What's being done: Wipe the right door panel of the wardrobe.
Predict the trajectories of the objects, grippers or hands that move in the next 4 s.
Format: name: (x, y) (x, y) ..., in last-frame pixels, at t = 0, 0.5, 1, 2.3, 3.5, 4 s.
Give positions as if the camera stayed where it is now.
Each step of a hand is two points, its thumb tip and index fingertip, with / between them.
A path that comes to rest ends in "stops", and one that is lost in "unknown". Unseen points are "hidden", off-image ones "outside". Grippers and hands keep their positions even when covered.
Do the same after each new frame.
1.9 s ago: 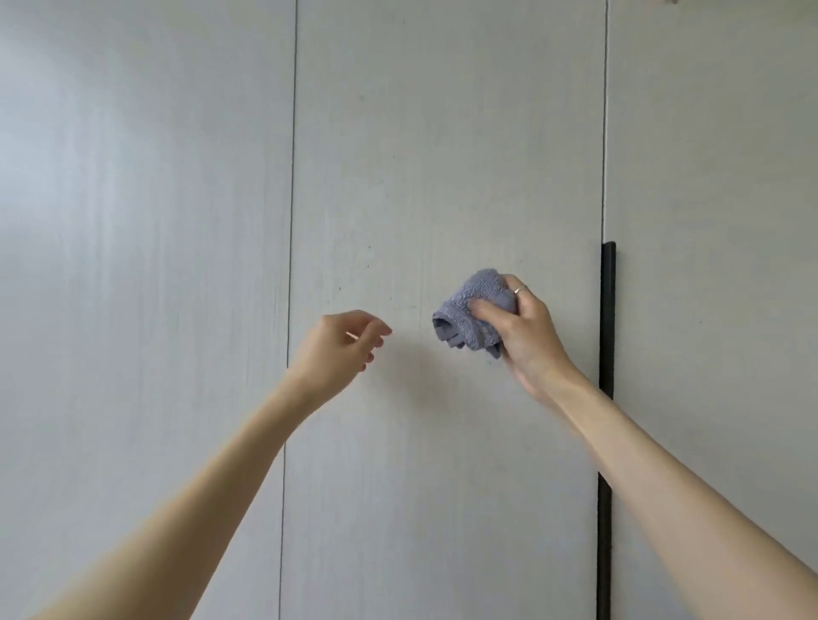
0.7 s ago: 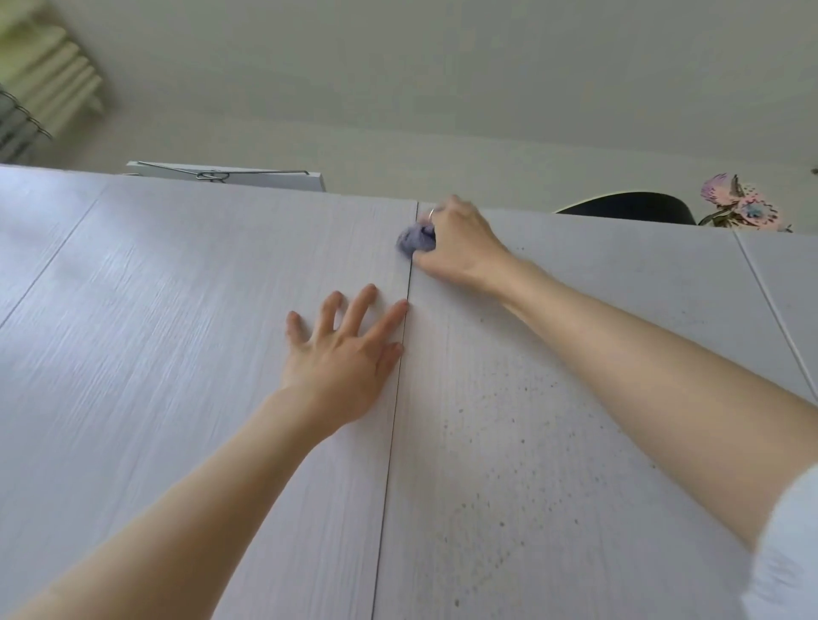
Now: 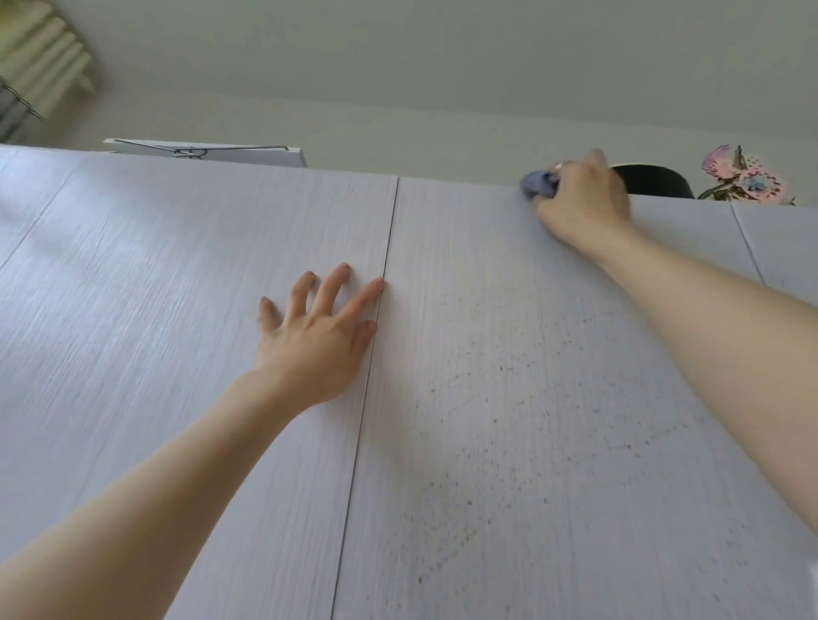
purple-gray cleaning cloth: (541, 184) (572, 200) (597, 210) (705, 248) (552, 337) (570, 257)
left hand: (370, 318)/(377, 269) (363, 314)/(375, 265) (364, 311)/(374, 264) (367, 314)/(372, 271) (356, 341)/(365, 291) (354, 346)/(361, 292)
right hand: (544, 180)/(549, 179) (572, 197)/(579, 199) (597, 210)/(602, 211) (717, 251)/(712, 232) (560, 337)/(544, 314) (579, 258)/(582, 246)

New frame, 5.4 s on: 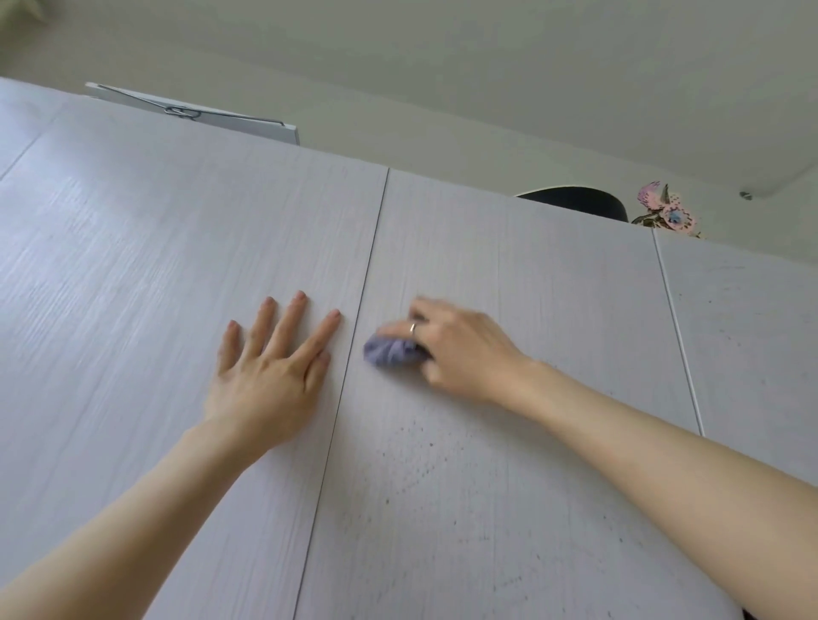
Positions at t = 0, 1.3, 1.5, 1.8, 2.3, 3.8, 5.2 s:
purple-gray cleaning cloth: (392, 350) (490, 408) (520, 356) (533, 332) (554, 450) (650, 511) (666, 482)
left hand: (320, 341)/(327, 293) (316, 379)/(322, 328) (316, 380)/(322, 329) (317, 379)/(323, 330) (318, 379)/(324, 332) (311, 400)/(315, 353) (308, 455)/(310, 400)
right hand: (418, 343)/(368, 313) (506, 412)/(477, 389) (519, 367)/(507, 335) (561, 333)/(532, 312) (560, 453)/(532, 434) (683, 525)/(650, 482) (697, 515)/(668, 469)

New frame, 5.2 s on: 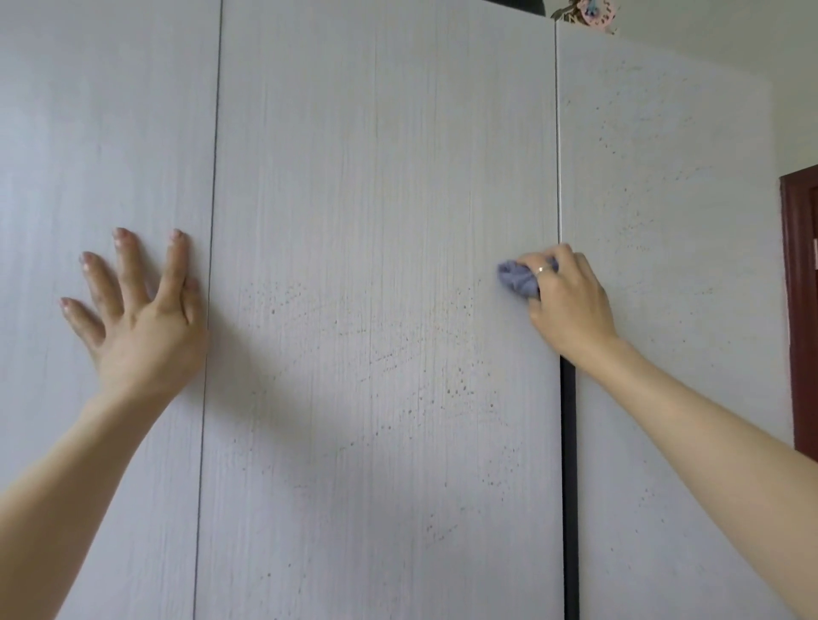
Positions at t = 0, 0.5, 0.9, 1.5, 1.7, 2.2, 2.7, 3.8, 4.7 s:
purple-gray cleaning cloth: (523, 277) (481, 260) (415, 318) (370, 264) (319, 355) (271, 313) (249, 279) (245, 378) (371, 374)
left hand: (189, 279)/(181, 232) (189, 285)/(182, 235) (188, 288)/(180, 238) (183, 300)/(179, 246) (181, 303)/(177, 249) (174, 315)/(166, 258) (167, 316)/(163, 265) (158, 376)/(148, 320) (159, 416)/(141, 362)
right hand: (542, 298)/(526, 266) (486, 275)/(483, 245) (422, 319)/(408, 293) (382, 279)/(370, 246) (336, 345)/(308, 325) (286, 306)/(268, 284) (266, 276)/(257, 262) (270, 365)/(253, 360) (385, 371)/(365, 349)

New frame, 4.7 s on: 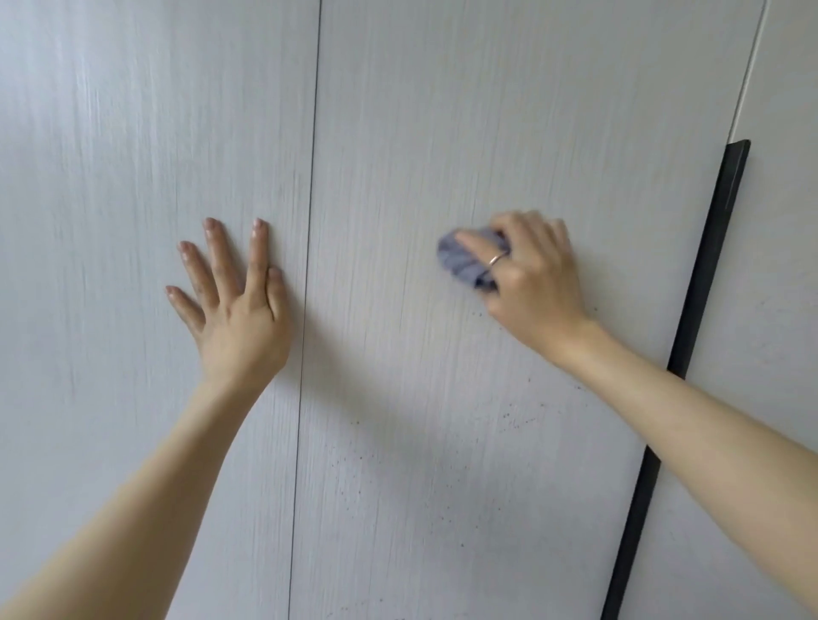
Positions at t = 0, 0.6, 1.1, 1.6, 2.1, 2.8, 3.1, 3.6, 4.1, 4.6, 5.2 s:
purple-gray cleaning cloth: (469, 258) (526, 289) (577, 269) (627, 230) (608, 342) (611, 395) (550, 515) (541, 485) (499, 469) (484, 431) (407, 526)
left hand: (270, 272)/(253, 219) (273, 306)/(252, 259) (273, 332)/(255, 285) (275, 337)/(255, 291) (276, 348)/(256, 301) (277, 369)/(257, 323) (277, 383)/(259, 335) (275, 396)/(258, 350) stops
right hand: (484, 256)/(465, 230) (538, 300)/(522, 258) (593, 272)/(578, 243) (650, 240)/(628, 206) (636, 347)/(622, 313) (630, 412)/(615, 371) (562, 531)/(546, 484) (553, 488)/(534, 463) (507, 472)/(486, 444) (494, 429)/(481, 402) (423, 495)/(407, 495)

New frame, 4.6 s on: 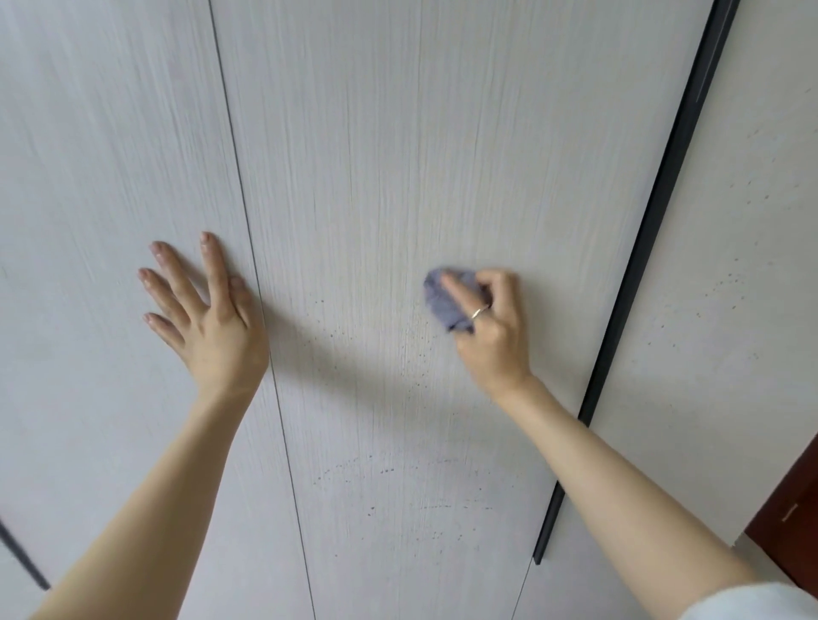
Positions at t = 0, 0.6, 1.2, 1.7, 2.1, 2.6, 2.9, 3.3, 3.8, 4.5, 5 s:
purple-gray cleaning cloth: (451, 299) (382, 391) (330, 375) (294, 350) (295, 420) (324, 467) (367, 393) (415, 434) (454, 475) (542, 372) (552, 411)
left hand: (230, 283)/(201, 234) (229, 285)/(203, 237) (231, 292)/(205, 247) (228, 307)/(204, 261) (232, 336)/(209, 293) (240, 365)/(218, 323) (241, 370)/(222, 328) (239, 370)/(221, 329) (242, 371)/(227, 331) (260, 405)/(240, 366) (262, 404)/(241, 366)
right hand: (461, 297)/(447, 270) (395, 363)/(381, 366) (340, 345)/(333, 353) (311, 319)/(297, 322) (300, 393)/(301, 397) (328, 455)/(326, 445) (377, 375)/(357, 367) (432, 421)/(407, 412) (478, 476)/(456, 465) (562, 400)/(541, 366) (568, 437)/(555, 405)

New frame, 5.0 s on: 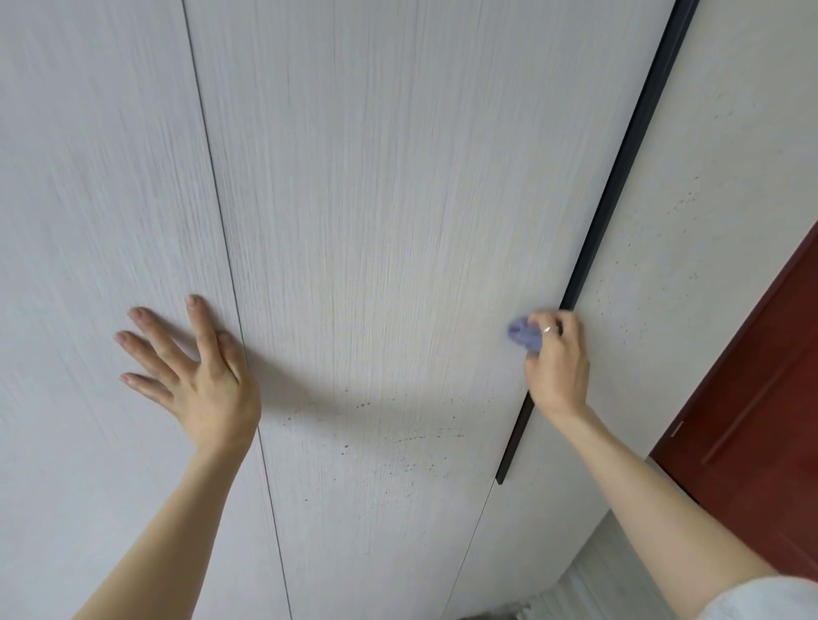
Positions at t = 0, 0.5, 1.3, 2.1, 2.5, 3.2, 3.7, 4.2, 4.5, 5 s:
purple-gray cleaning cloth: (527, 334) (510, 368) (461, 449) (471, 374) (460, 379) (389, 396) (362, 379) (338, 374) (300, 418) (283, 494)
left hand: (221, 338)/(191, 293) (225, 362)/(196, 319) (240, 407)/(219, 370) (248, 449)/(237, 419) (250, 450)/(237, 424) (249, 455)/(237, 429) (250, 460)/(237, 435) (244, 465)/(235, 444) (250, 480)/(238, 447) (248, 485)/(234, 453)
right hand: (542, 357)/(530, 327) (520, 391)/(510, 371) (476, 458)/(457, 445) (463, 383)/(468, 367) (460, 389)/(466, 370) (391, 398)/(380, 387) (373, 386)/(363, 377) (351, 383)/(337, 372) (316, 415)/(296, 410) (290, 493)/(280, 475)

